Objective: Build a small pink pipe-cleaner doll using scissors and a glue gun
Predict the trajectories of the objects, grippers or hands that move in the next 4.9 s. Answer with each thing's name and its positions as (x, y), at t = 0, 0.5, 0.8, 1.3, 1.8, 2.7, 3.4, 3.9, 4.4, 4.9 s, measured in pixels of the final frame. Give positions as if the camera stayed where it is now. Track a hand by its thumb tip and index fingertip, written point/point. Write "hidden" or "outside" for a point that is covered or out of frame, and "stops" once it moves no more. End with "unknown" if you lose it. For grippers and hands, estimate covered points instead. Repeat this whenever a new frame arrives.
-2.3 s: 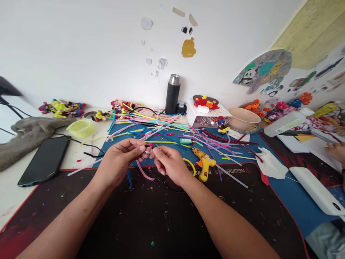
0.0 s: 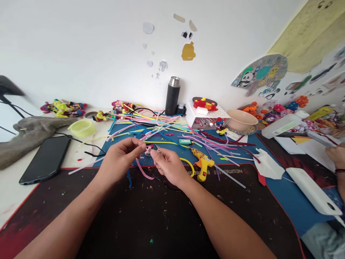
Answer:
left hand: (150, 144)/(145, 148) (153, 145)/(147, 150) (155, 148)/(149, 152) (153, 147)/(147, 151) (153, 147)/(148, 151) (156, 149)/(150, 154) (159, 150)/(151, 155) (158, 151)/(151, 156) (159, 152)/(152, 157) (157, 150)/(151, 154)
right hand: (151, 151)/(156, 164) (148, 154)/(161, 167) (148, 157)/(160, 167) (142, 161)/(144, 168) (146, 156)/(149, 169) (150, 156)/(161, 166) (151, 157)/(162, 165) (151, 157)/(161, 166) (150, 158)/(160, 166) (148, 155)/(161, 166)

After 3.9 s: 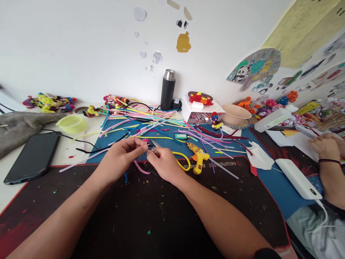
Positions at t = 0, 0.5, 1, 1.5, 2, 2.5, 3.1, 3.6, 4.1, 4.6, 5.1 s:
red-handled scissors: (156, 146) (156, 146) (155, 145) (160, 159) (168, 171) (167, 171) (163, 164) (157, 145) stops
small pink pipe-cleaner piece: (147, 145) (145, 144) (146, 143) (157, 143) (160, 141) (161, 141) (158, 143) (153, 144) stops
left hand: (154, 145)/(147, 151) (155, 146)/(147, 152) (152, 145)/(146, 149) (148, 142)/(143, 146) (148, 145)/(146, 147) (148, 140)/(145, 148) (149, 145)/(144, 154) (147, 141)/(142, 149) (148, 141)/(143, 150) stops
right hand: (146, 152)/(157, 160) (145, 153)/(156, 161) (144, 150)/(157, 160) (150, 141)/(153, 152) (152, 140)/(154, 148) (152, 140)/(157, 148) (151, 142)/(156, 151) (149, 142)/(150, 153) stops

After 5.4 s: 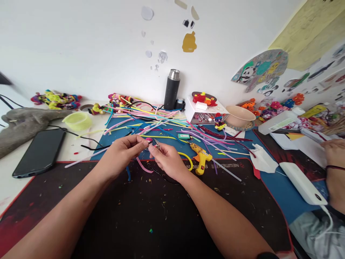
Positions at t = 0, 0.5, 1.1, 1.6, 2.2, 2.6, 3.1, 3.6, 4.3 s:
red-handled scissors: (158, 145) (159, 146) (159, 146) (159, 146) (159, 145) (158, 144) (170, 171) stops
small pink pipe-cleaner piece: (150, 144) (150, 144) (150, 144) (150, 144) (150, 143) (150, 143) (162, 141) stops
right hand: (149, 145)/(152, 157) (148, 147)/(161, 161) (149, 152)/(159, 161) (148, 153)/(160, 160) (148, 150)/(159, 161) (147, 149)/(160, 159) (155, 139)/(157, 147) (153, 143)/(160, 149) (154, 144)/(157, 149)

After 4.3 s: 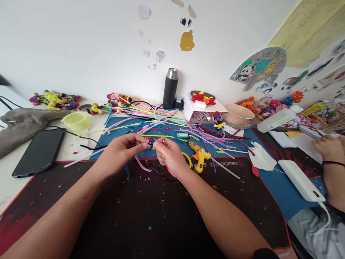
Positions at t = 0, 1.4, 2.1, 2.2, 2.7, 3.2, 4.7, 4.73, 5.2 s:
red-handled scissors: (168, 168) (160, 144) (164, 144) (164, 144) (164, 144) (167, 159) (163, 142) (162, 142) (169, 169)
small pink pipe-cleaner piece: (160, 141) (156, 143) (160, 141) (160, 141) (160, 141) (172, 133) (160, 140) (159, 140) (164, 139)
left hand: (152, 144)/(147, 147) (150, 142)/(145, 146) (122, 130)/(118, 133) (119, 130)/(115, 132) (114, 127)/(114, 131) (146, 137)/(148, 140) (162, 145)/(162, 148) (162, 145)/(162, 148) (146, 137)/(146, 142)
right hand: (152, 143)/(156, 148) (146, 144)/(154, 150) (151, 140)/(152, 146) (151, 140)/(152, 146) (150, 141)/(151, 148) (162, 131)/(163, 138) (155, 142)/(155, 145) (155, 142)/(155, 145) (156, 138)/(158, 146)

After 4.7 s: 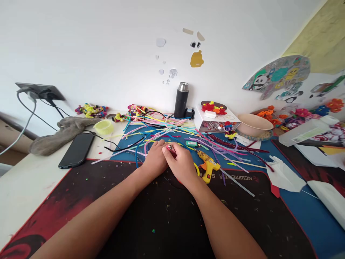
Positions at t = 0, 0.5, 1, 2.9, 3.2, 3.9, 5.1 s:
red-handled scissors: (171, 149) (176, 175) (174, 176) (175, 168) (174, 171) (175, 173) (176, 175)
small pink pipe-cleaner piece: (168, 147) (173, 146) (170, 147) (179, 142) (177, 143) (175, 144) (173, 145)
long black pipe cleaner: (125, 148) (125, 148) (125, 148) (125, 148) (125, 148) (136, 132) (150, 150)
left hand: (171, 151)/(171, 155) (157, 143)/(157, 147) (161, 148)/(162, 150) (121, 125)/(121, 125) unknown
right hand: (164, 148)/(164, 151) (165, 145)/(167, 152) (162, 146)/(165, 152) (170, 139)/(172, 147) (168, 140)/(172, 148) (166, 142)/(171, 150) (165, 143)/(171, 153)

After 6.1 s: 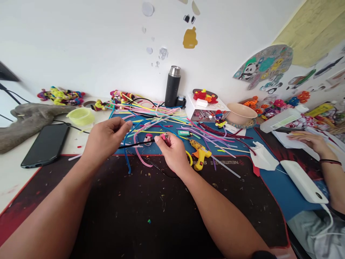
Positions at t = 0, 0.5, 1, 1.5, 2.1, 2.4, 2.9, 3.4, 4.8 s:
red-handled scissors: (168, 140) (167, 140) (167, 140) (167, 140) (169, 164) (169, 165) (166, 140) (168, 139) (171, 167)
long black pipe cleaner: (128, 145) (134, 142) (135, 142) (135, 142) (133, 140) (134, 141) (134, 142) (134, 141) (135, 134)
left hand: (133, 125)/(129, 134) (151, 142)/(150, 143) (152, 142)/(150, 146) (153, 142)/(149, 147) (150, 138)/(147, 145) (152, 139)/(148, 147) (152, 140)/(149, 146) (150, 140)/(147, 145) (143, 136)/(140, 142)

